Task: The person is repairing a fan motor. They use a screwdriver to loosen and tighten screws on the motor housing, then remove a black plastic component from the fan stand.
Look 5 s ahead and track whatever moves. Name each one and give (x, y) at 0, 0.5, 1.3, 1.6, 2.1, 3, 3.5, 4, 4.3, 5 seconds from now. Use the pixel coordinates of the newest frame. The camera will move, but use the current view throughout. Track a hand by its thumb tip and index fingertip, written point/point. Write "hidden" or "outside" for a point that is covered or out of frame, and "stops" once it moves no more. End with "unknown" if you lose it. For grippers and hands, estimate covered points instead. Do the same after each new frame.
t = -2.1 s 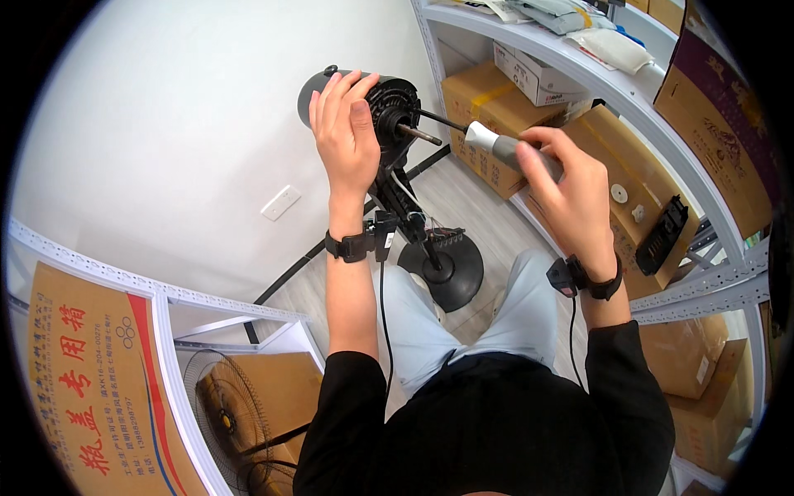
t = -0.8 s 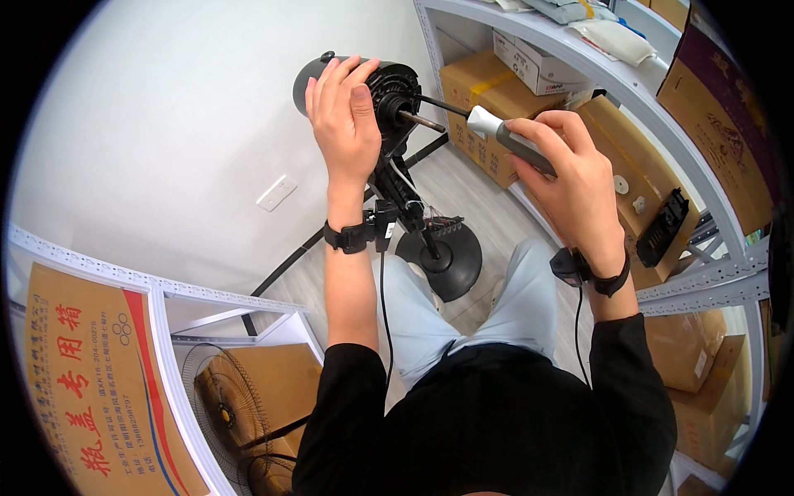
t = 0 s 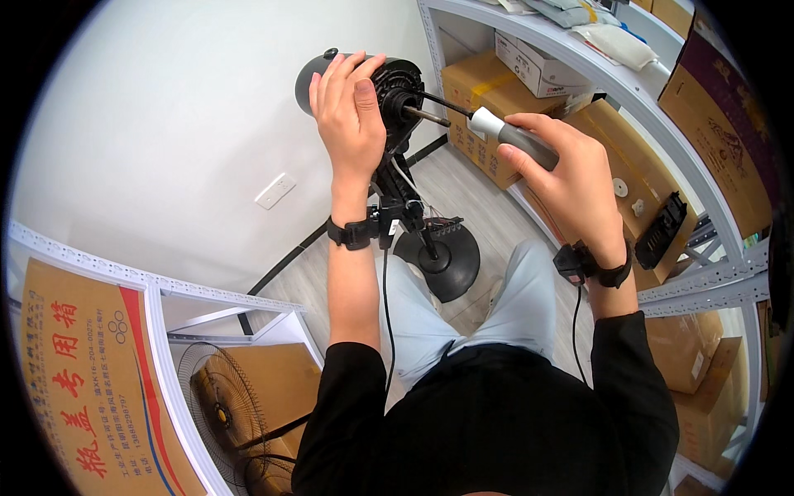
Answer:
gray and white screwdriver: (491, 125) (497, 124) (520, 166) (518, 177) (617, 201) (663, 261) (663, 262) (666, 264) (663, 266) (566, 274)
black plastic control panel cover: (661, 229) (661, 229) (661, 229) (661, 229) (661, 229) (661, 229) (663, 231) (663, 227) (653, 220) (500, 273)
right hand: (507, 151)/(515, 119) (514, 149)/(522, 120) (514, 175)/(511, 174) (511, 186)/(509, 186) (608, 203)/(607, 206) (652, 258)/(662, 264) (651, 260)/(662, 262) (652, 262)/(661, 261) (648, 266)/(655, 264) (557, 290)/(554, 280)

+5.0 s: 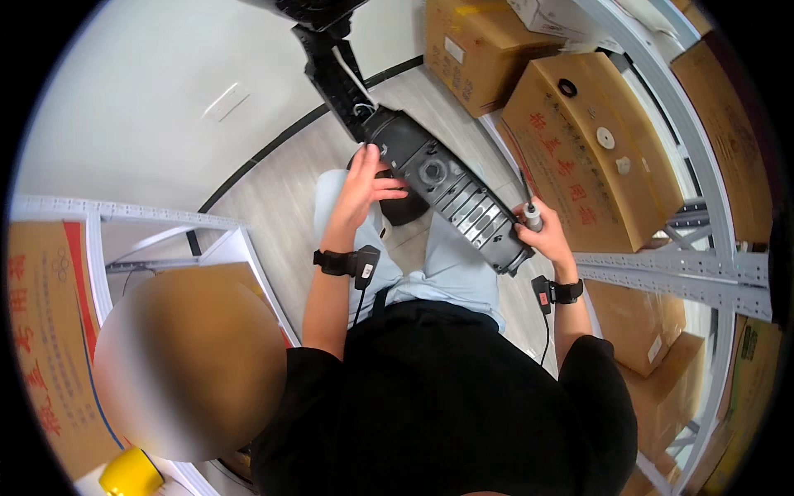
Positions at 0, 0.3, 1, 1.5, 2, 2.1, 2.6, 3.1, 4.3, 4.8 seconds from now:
gray and white screwdriver: (531, 212) (478, 199) (487, 188) (638, 179) (638, 173) (644, 169) (463, 166) (413, 183) (411, 189) (409, 172)
black plastic control panel cover: (449, 188) (396, 208) (402, 208) (393, 210) (395, 210) (394, 211) (392, 210) (384, 210) stops
small white round timer mechanism: (622, 166) (622, 166) (622, 166) (622, 166) (629, 168) (632, 162) (446, 163) (399, 173) (348, 168) (340, 167)
left hand: (371, 146)/(382, 147) (311, 186)/(320, 187) (325, 199)/(329, 203) (308, 206)/(311, 210) (315, 211)/(317, 218) (319, 211)/(322, 216) (320, 211)/(323, 218) (312, 194)/(306, 197) (326, 155)/(358, 149) (312, 153)/(342, 147)
right hand: (518, 227)/(516, 216) (475, 216)/(471, 205) (474, 203)/(484, 199) (623, 171)/(631, 180) (618, 165)/(623, 176) (626, 157)/(633, 167) (447, 182)/(454, 160) (410, 196)/(419, 180) (428, 210)/(423, 184) (435, 194)/(434, 171)

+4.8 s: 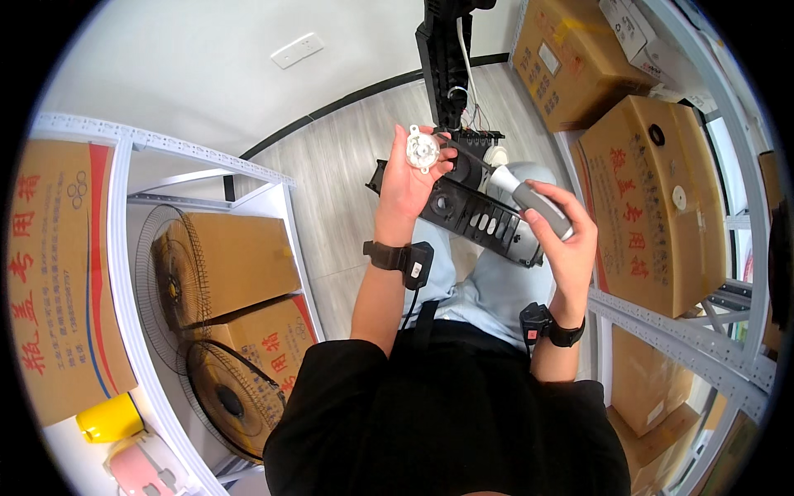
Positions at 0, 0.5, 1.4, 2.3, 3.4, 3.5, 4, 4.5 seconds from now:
gray and white screwdriver: (506, 181) (498, 185) (497, 190) (501, 196) (505, 187) (509, 186) (510, 188) (498, 187)
small white round timer mechanism: (422, 150) (423, 158) (428, 161) (431, 166) (426, 166) (427, 167) (426, 171) (418, 171)
left hand: (392, 126)/(429, 129) (396, 134)/(432, 137) (412, 138)/(441, 144) (417, 144)/(442, 150) (409, 147)/(435, 151) (409, 147)/(435, 150) (411, 149)/(436, 155) (410, 145)/(429, 157)
right hand: (528, 214)/(533, 189) (519, 214)/(527, 197) (520, 221)/(523, 202) (521, 216)/(532, 201) (535, 213)/(551, 192) (540, 208)/(554, 189) (536, 205)/(550, 196) (529, 200)/(541, 188)

